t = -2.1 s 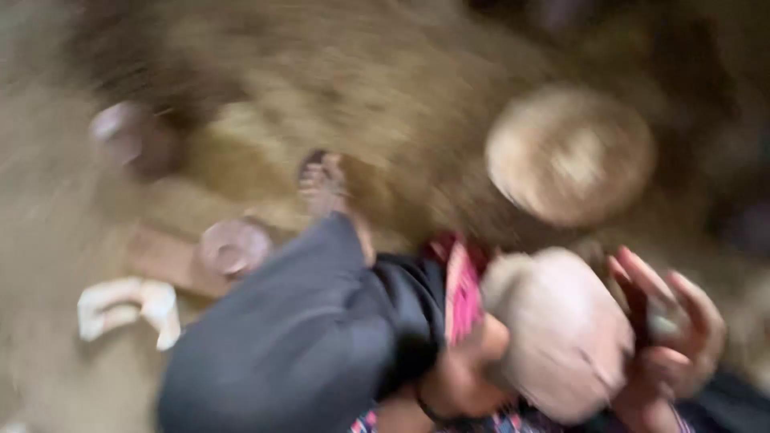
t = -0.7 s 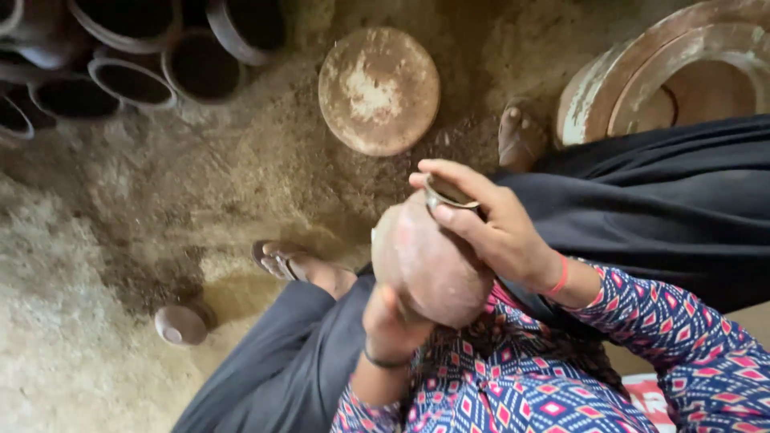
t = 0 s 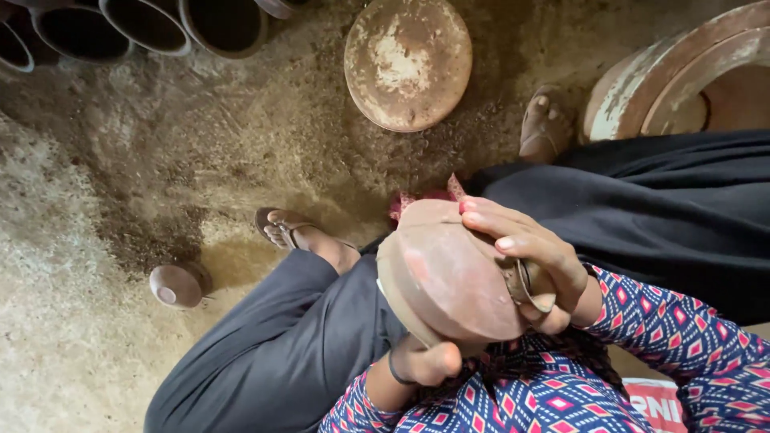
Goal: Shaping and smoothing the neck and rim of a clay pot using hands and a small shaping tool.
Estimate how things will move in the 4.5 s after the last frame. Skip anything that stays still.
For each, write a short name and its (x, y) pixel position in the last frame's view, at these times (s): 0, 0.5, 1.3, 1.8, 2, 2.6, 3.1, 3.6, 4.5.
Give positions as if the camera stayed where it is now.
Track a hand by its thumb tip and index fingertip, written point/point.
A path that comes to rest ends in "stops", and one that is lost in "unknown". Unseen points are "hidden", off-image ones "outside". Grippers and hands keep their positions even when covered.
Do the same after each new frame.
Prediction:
small clay pot: (451, 277) (437, 257) (451, 283) (460, 264) (454, 253) (462, 268) (453, 229) (449, 233) (434, 231)
metal ring scraping tool: (531, 284) (520, 250) (516, 267) (457, 189) (490, 198) (487, 206) (518, 164) (485, 257) (454, 256)
left hand: (450, 360)/(496, 267) (361, 282)/(442, 201) (513, 379)/(527, 299) (492, 324)/(484, 244) (391, 257)/(448, 206) (505, 350)/(509, 286) (394, 219)/(424, 193) (413, 243)/(446, 222) (416, 234)/(445, 251)
right hand: (522, 300)/(501, 243) (532, 282)/(491, 194) (539, 296)/(484, 233) (472, 195)/(445, 167) (519, 210)/(475, 159) (507, 223)/(468, 177) (552, 189)/(510, 132) (463, 311)/(485, 200) (435, 258)/(438, 214)

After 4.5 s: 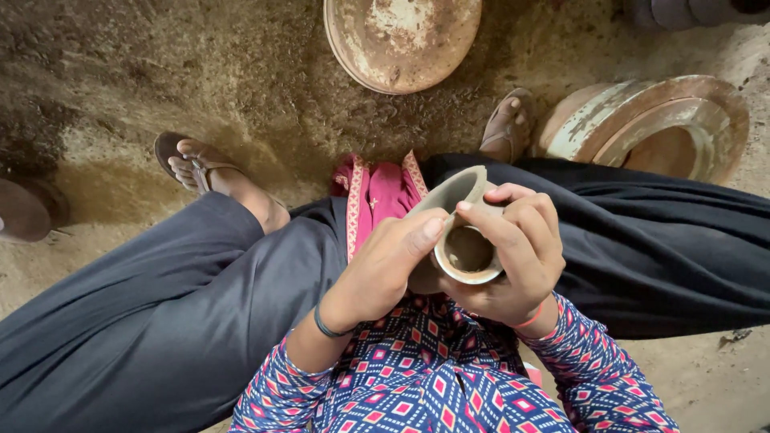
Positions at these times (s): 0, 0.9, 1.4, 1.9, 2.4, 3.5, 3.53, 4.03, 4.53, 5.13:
small clay pot: (448, 216) (447, 213) (428, 185) (408, 184) (405, 186) (404, 191) (405, 189) (422, 193) (470, 202) (423, 201)
metal ring scraping tool: (468, 250) (468, 245) (497, 240) (439, 225) (433, 222) (509, 237) (510, 240) (501, 246) (571, 218) (445, 219)
left hand: (434, 217)/(446, 241) (434, 220)/(447, 239) (435, 252)/(419, 196) (423, 266)/(422, 201) (418, 263)/(415, 202) (369, 235)/(389, 150) (366, 228)/(391, 148) (379, 213)/(407, 146) (449, 244)/(436, 241) (414, 200)/(448, 208)
right hand: (437, 247)/(465, 199) (437, 251)/(465, 197) (477, 255)/(485, 201) (431, 243)/(430, 182) (427, 240)/(420, 182) (483, 241)/(508, 181) (475, 243)/(507, 185) (470, 242)/(506, 207) (513, 230)/(555, 176) (428, 230)/(443, 175)

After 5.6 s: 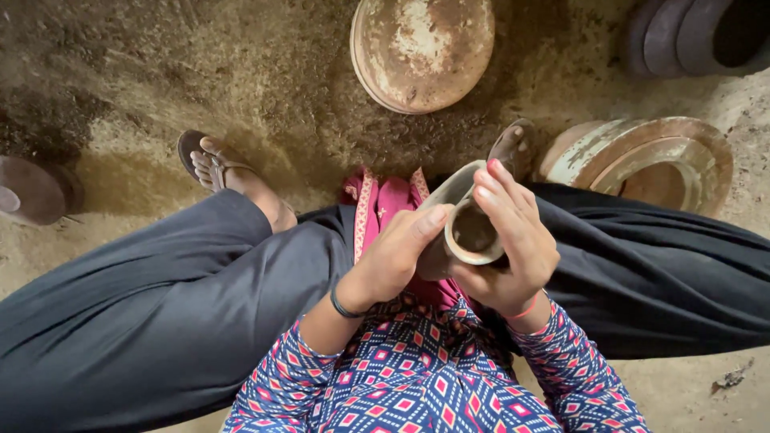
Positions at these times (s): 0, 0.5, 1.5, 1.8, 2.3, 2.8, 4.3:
small clay pot: (450, 214) (448, 214) (436, 186) (441, 200) (446, 202) (441, 191) (469, 212)
metal ring scraping tool: (475, 232) (471, 235) (461, 223) (501, 238) (485, 241) (526, 252) (512, 160)
left hand: (440, 212)/(471, 226) (439, 212)/(468, 222) (448, 263)/(446, 209) (447, 260)/(451, 186) (449, 263)/(457, 194) (391, 210)/(422, 154) (453, 263)/(472, 243)
right hand: (448, 248)/(485, 190) (441, 246)/(473, 190) (460, 237)/(472, 182) (489, 241)/(506, 178) (456, 259)/(490, 191) (504, 249)/(546, 202) (510, 187)/(516, 133)

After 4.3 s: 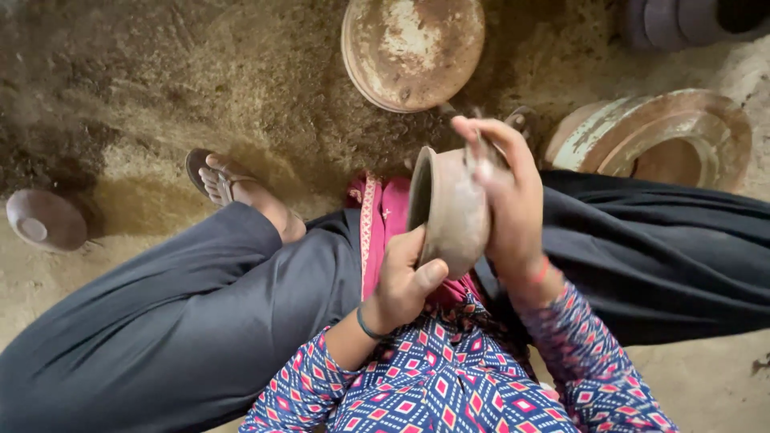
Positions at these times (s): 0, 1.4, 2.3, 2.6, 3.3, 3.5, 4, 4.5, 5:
small clay pot: (450, 212) (445, 239) (437, 213) (439, 222) (440, 245) (439, 225) (443, 223) (443, 219) (429, 224)
metal ring scraping tool: (479, 156) (520, 278) (513, 181) (523, 276) (523, 264) (514, 235) (507, 273) (499, 148) (505, 262)
left hand: (438, 264)/(460, 242) (451, 303)/(473, 232) (379, 219)/(432, 180) (365, 207)/(433, 185) (485, 320)/(497, 283) (475, 297)/(487, 257) (431, 266)/(465, 202) (401, 255)/(457, 194) (351, 207)/(421, 184)
right hand: (479, 183)/(481, 130) (532, 306)/(514, 241) (519, 199)/(487, 159) (514, 303)/(525, 234) (526, 299)/(507, 232) (521, 263)/(495, 201) (498, 308)/(502, 233) (528, 148)/(479, 136) (496, 291)/(498, 218)

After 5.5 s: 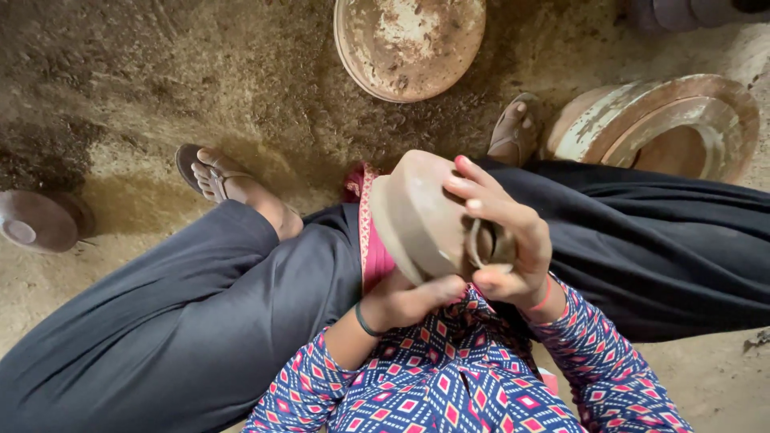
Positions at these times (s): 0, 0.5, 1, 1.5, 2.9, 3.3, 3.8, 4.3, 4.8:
small clay pot: (427, 219) (427, 214) (435, 228) (463, 238) (432, 199) (436, 213) (477, 236) (436, 209) (443, 224)
metal ring scraping tool: (491, 244) (517, 261) (517, 261) (486, 168) (485, 236) (503, 268) (474, 165) (504, 209) (511, 275)
left hand: (450, 281)/(472, 246) (348, 195)/(417, 171) (428, 279)/(470, 243) (475, 318)/(491, 256) (462, 277)/(480, 238) (383, 219)/(442, 176) (481, 308)/(490, 274) (390, 205)/(437, 175) (429, 264)/(474, 226)
right hand: (486, 288)/(481, 207) (515, 287)/(506, 212) (510, 291)/(505, 222) (520, 169)/(465, 148) (479, 277)/(475, 196) (502, 304)/(501, 229) (494, 154)/(466, 158) (503, 223)/(486, 164) (504, 314)/(503, 234)

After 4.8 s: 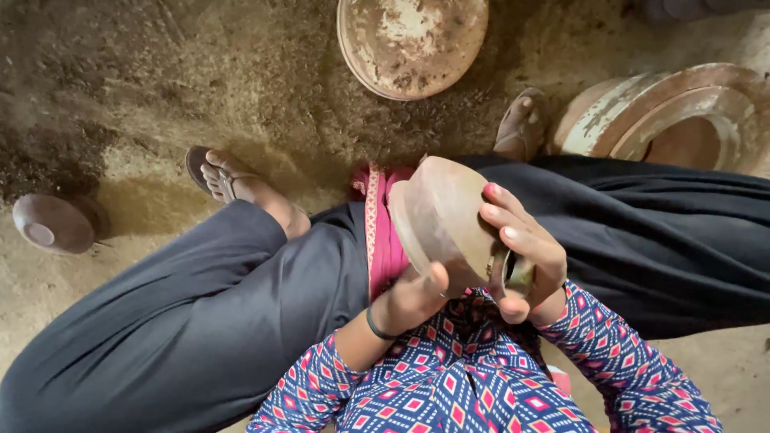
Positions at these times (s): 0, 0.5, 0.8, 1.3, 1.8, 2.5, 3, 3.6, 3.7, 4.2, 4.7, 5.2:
small clay pot: (445, 224) (462, 228) (442, 211) (433, 203) (440, 232) (435, 219) (442, 220) (478, 242) (489, 250) (445, 214) (472, 245) (432, 195)
metal ring scraping tool: (514, 274) (494, 178) (476, 186) (482, 316) (536, 207) (493, 265) (497, 257) (500, 187) (486, 175) (465, 278) (463, 179) (471, 246)
left hand: (431, 264)/(476, 225) (492, 314)/(495, 268) (461, 280)/(470, 247) (350, 197)/(412, 166) (337, 226)/(442, 172) (393, 245)/(443, 190) (435, 272)/(460, 208) (483, 316)/(491, 293) (487, 331)/(493, 305) (393, 202)/(431, 181) (477, 315)/(470, 303) (380, 180)/(406, 161)
right hand: (507, 313)/(505, 232) (521, 184)/(486, 155) (492, 183)/(460, 160) (477, 350)/(484, 260) (559, 232)/(520, 163) (473, 296)/(482, 217) (485, 290)/(486, 209) (515, 214)/(491, 170) (508, 163)/(475, 166) (445, 285)/(459, 227) (477, 154)/(457, 179) (446, 262)/(468, 206)

